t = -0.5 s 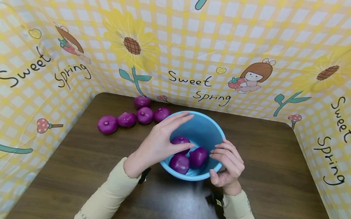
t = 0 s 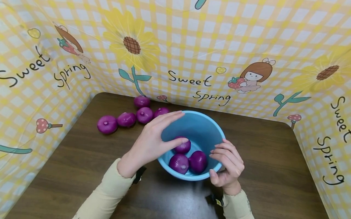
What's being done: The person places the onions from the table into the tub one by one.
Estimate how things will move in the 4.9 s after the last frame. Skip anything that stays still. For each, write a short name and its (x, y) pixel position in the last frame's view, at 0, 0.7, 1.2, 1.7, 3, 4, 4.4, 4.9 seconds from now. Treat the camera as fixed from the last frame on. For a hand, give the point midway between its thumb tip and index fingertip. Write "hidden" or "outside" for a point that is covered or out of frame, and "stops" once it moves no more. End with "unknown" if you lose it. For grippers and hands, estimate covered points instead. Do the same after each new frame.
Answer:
left hand: (179, 128) (165, 122) (153, 117) (140, 112) (108, 103) (102, 113) (100, 115) (102, 116)

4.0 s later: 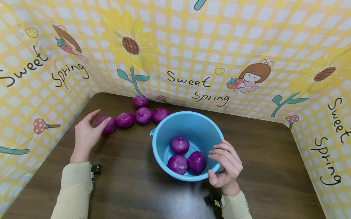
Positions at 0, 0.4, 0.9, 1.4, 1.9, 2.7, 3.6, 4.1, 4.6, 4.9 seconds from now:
purple onion: (106, 125) (106, 125) (106, 125) (105, 125) (105, 123) (106, 120) (114, 115) (119, 113) (124, 113) (126, 114)

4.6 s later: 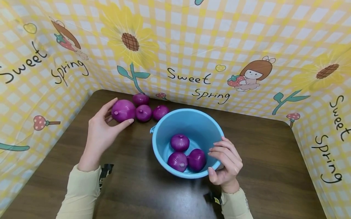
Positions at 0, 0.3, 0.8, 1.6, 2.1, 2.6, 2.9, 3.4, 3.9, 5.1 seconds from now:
purple onion: (123, 111) (126, 111) (132, 111) (144, 114) (152, 117) (161, 119) (166, 121) (176, 124) (184, 126) (196, 141)
left hand: (120, 109) (123, 109) (129, 109) (141, 115) (148, 118) (157, 120) (163, 122) (172, 124) (180, 127) (184, 124)

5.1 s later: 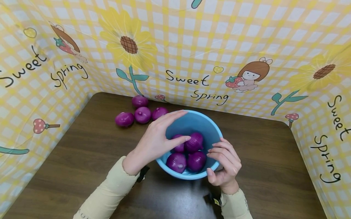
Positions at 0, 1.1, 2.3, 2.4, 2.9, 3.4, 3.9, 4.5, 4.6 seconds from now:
left hand: (182, 125) (165, 117) (145, 114) (142, 113) (131, 110) (124, 108) (124, 110) (125, 113) (125, 114)

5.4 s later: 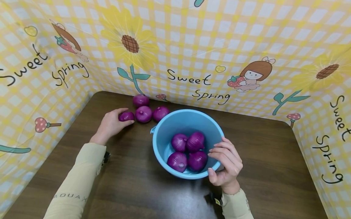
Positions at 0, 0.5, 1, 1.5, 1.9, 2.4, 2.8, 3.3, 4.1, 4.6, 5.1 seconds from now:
purple onion: (126, 117) (126, 117) (125, 114) (126, 112) (127, 113) (129, 114) (131, 115) (134, 114) (138, 115) (142, 116) (149, 122)
left hand: (126, 115) (125, 115) (125, 112) (125, 110) (126, 110) (129, 110) (130, 111) (133, 111) (136, 112) (140, 113) (147, 116)

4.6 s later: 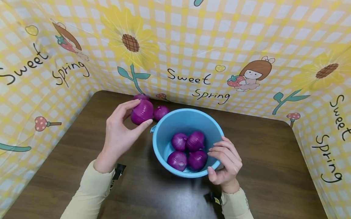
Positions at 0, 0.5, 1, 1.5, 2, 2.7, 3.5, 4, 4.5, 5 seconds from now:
purple onion: (142, 112) (148, 116) (154, 119) (159, 121) (162, 122) (165, 128) (167, 131) (167, 131) (173, 143) (173, 143)
left hand: (140, 112) (147, 115) (153, 119) (157, 122) (159, 124) (164, 130) (167, 132) stops

